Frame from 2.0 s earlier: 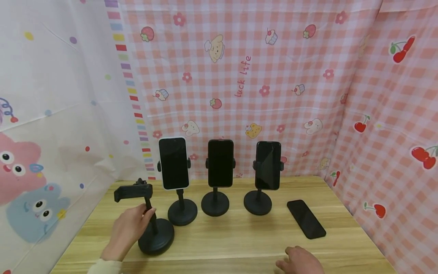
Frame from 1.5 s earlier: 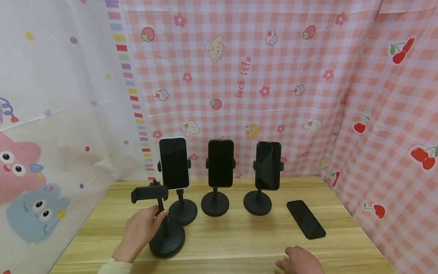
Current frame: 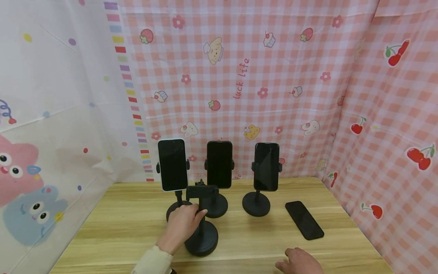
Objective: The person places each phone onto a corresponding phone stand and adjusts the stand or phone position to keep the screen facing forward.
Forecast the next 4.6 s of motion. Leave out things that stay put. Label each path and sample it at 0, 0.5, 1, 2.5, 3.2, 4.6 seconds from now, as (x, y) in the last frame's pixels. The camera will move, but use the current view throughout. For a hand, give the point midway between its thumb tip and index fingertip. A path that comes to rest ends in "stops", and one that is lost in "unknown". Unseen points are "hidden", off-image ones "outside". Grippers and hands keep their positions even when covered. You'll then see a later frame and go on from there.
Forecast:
black phone stand with round base: (202, 221) (211, 217) stops
left hand: (202, 211) (212, 207) (214, 207) (208, 184) (219, 184) (218, 181)

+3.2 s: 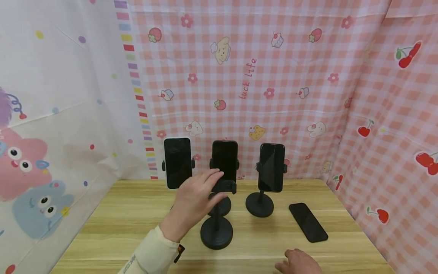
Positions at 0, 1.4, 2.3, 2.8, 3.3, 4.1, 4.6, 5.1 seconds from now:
left hand: (224, 183) (223, 181) (225, 179) (225, 178) (225, 178) (220, 176) (213, 183) (206, 198)

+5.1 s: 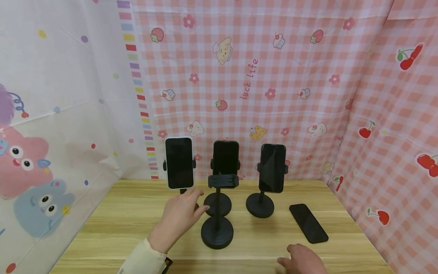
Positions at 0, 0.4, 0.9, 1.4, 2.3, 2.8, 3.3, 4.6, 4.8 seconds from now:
left hand: (207, 198) (200, 211) (191, 218) (184, 229) (178, 235) (177, 237) stops
right hand: (279, 254) (280, 251) (283, 245) (288, 240) (302, 226) stops

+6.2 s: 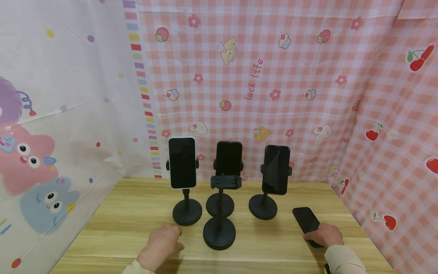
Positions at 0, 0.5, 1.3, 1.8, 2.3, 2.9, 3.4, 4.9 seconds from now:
black smartphone: (311, 227) (310, 228) (308, 228) (307, 223) (306, 221) (306, 224) (309, 218) (295, 204)
left hand: (181, 240) (183, 239) (184, 239) (185, 238) (185, 237) (187, 236) (190, 233) (203, 210)
right hand: (305, 230) (306, 233) (304, 233) (300, 231) (299, 229) (298, 231) (300, 224) (289, 208)

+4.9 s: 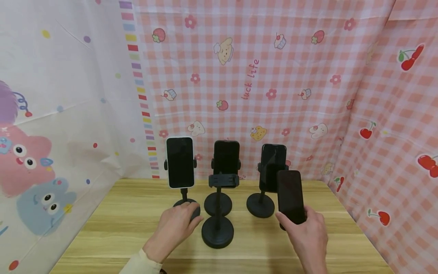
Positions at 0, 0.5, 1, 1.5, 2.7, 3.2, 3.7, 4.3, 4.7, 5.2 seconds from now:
black smartphone: (292, 201) (282, 197) (273, 192) (263, 186) (228, 181) stops
left hand: (202, 208) (207, 197) (212, 181) (216, 180) (216, 184) (216, 182) (217, 181) (215, 183) (217, 185) (216, 187)
right hand: (285, 206) (277, 201) (269, 197) (259, 191) (227, 190) stops

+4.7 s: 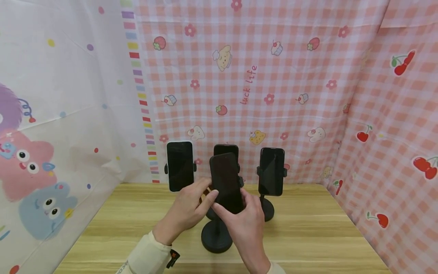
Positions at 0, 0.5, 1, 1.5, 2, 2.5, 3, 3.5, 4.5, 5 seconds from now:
black smartphone: (227, 186) (226, 186) (225, 186) (226, 186) (225, 186) (224, 186) (222, 186) (218, 186) (215, 187) (215, 187)
left hand: (217, 188) (216, 189) (215, 189) (215, 189) (215, 180) (215, 191) (212, 189) (209, 187) (205, 188) (204, 188)
right hand: (225, 192) (225, 193) (224, 193) (224, 192) (228, 191) (236, 176) (232, 177) (228, 181) (225, 182) (224, 183)

